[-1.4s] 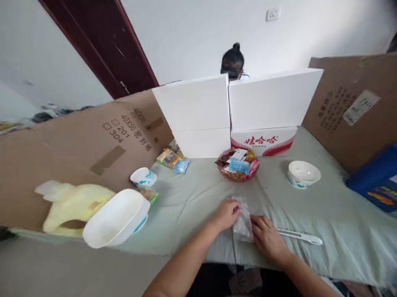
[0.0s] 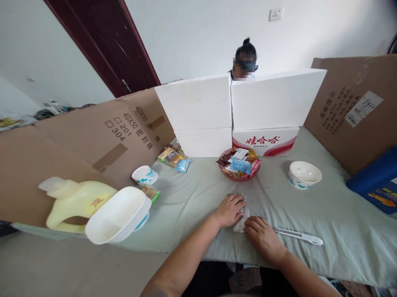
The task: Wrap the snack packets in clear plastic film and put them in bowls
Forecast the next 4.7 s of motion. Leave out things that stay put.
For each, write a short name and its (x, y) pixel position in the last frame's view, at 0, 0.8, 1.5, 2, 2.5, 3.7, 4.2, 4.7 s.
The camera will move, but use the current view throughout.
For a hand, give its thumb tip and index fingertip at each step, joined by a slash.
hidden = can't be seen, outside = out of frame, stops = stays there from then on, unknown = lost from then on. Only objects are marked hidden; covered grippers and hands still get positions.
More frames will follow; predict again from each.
clear plastic film: (242, 218) (242, 226) (238, 215) (243, 216) (237, 212) hidden hidden hidden
blue snack packet: (182, 165) (182, 165) (182, 165) (182, 165) (182, 165) (182, 165) (188, 163) (227, 214)
white utility knife: (300, 236) (300, 236) (300, 236) (300, 236) (300, 236) (300, 236) (300, 236) (278, 227)
left hand: (244, 215)/(247, 204) (238, 228)/(243, 228) (232, 219)/(236, 202) (235, 219)/(238, 216) (235, 220)/(236, 204) (211, 185)/(210, 178) (192, 168)/(186, 162) (225, 212)/(230, 213)
right hand: (246, 231)/(244, 232) (248, 250)/(245, 250) (245, 208)/(244, 210) (252, 204)/(251, 206) (240, 219)/(238, 218) unknown

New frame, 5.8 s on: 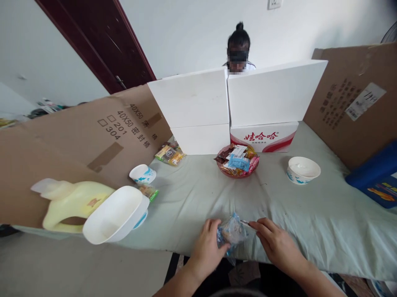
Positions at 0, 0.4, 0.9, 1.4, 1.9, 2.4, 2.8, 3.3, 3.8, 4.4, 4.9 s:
clear plastic film: (233, 232) (235, 229) (238, 242) (228, 227) (228, 228) (228, 228) (225, 228) (238, 240) (230, 226) (225, 220) (222, 223)
blue snack packet: (232, 232) (235, 228) (237, 230) (238, 228) (216, 205) (238, 150) stops
white utility knife: (248, 224) (241, 233) (276, 215) (292, 222) stops
left hand: (226, 242)/(222, 224) (219, 219)/(225, 218) (243, 291)/(245, 291) (231, 241)/(236, 224) (213, 215)/(213, 201) (234, 154)/(231, 145) (248, 220)/(250, 216) (207, 248)/(211, 251) (212, 226)/(209, 227) (201, 215)/(199, 213) (200, 218)/(201, 210)
right hand: (261, 232)/(248, 224) (258, 238)/(242, 232) (279, 219)/(273, 214) (248, 244)/(246, 244) unknown

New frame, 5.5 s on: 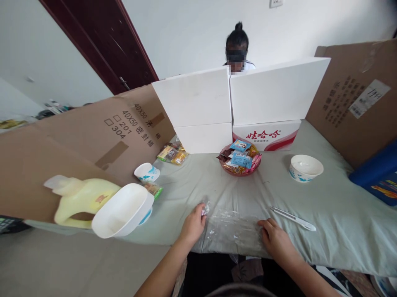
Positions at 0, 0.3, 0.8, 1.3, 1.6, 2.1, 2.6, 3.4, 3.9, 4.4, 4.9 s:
clear plastic film: (231, 230) (228, 229) (230, 230) (224, 230) (235, 233) (238, 227) (242, 227) (234, 227) (251, 238) (243, 228) (244, 229)
left hand: (202, 215)/(205, 207) (236, 238)/(239, 225) (242, 252)/(244, 220) (196, 240)/(198, 224) (202, 248)/(208, 247) (209, 216)/(211, 218) (214, 213)/(212, 210) (255, 256)/(255, 238) (255, 249)/(256, 250) (238, 219)/(235, 218) (242, 217)/(236, 218)
right hand: (265, 228)/(256, 225) (263, 227)/(256, 221) (243, 239)/(240, 219) (251, 268)/(244, 231) (270, 265)/(256, 255) (270, 230)/(266, 231) (271, 228)/(269, 221) (266, 246)/(266, 240) (268, 253)/(252, 248) (259, 252)/(253, 248) (257, 239)/(252, 235)

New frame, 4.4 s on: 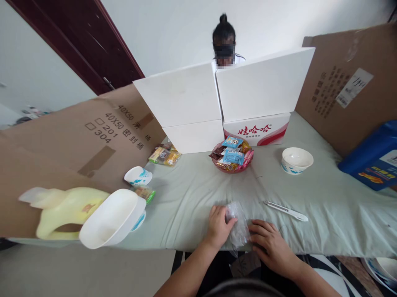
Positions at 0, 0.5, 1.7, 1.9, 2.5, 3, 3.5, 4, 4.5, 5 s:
clear plastic film: (238, 224) (239, 225) (238, 222) (238, 223) (237, 223) (238, 223) (240, 216) (236, 211) (291, 154) hidden
left hand: (233, 216)/(230, 215) (237, 214)/(231, 215) (232, 232)/(229, 223) (233, 235)/(229, 223) (231, 234)/(232, 222) (233, 241)/(237, 240) (235, 208)/(236, 204) (228, 213)/(232, 212) (233, 216)/(235, 214) (231, 217)/(235, 215)
right hand: (254, 247)/(249, 243) (252, 234)/(247, 231) (244, 215)/(238, 209) (246, 213)/(239, 206) (242, 224)/(235, 217) (243, 260)/(238, 236) (244, 217)/(239, 208) (238, 223)/(235, 215) (292, 158)/(291, 157) unknown

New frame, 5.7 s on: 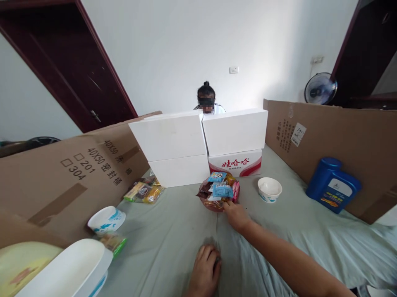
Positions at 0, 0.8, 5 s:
blue snack packet: (216, 177) (284, 182) hidden
red basket of snacks: (219, 192) (290, 202) hidden
left hand: (218, 260)/(221, 260) (218, 260)/(221, 258) (159, 182)/(152, 178)
right hand: (226, 210)/(225, 209) (305, 224)/(303, 225) unknown

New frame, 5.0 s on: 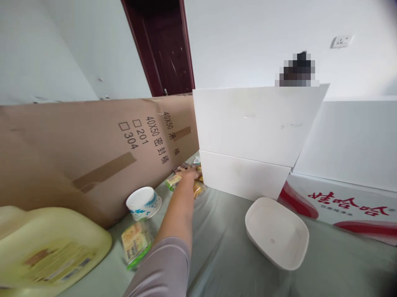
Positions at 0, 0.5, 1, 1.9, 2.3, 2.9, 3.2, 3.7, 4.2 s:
yellow snack packet in clear film: (198, 172) (197, 188) (226, 222) outside outside outside outside outside outside
left hand: (202, 174)/(195, 167) (200, 189)/(192, 185) (221, 227)/(226, 215) unknown

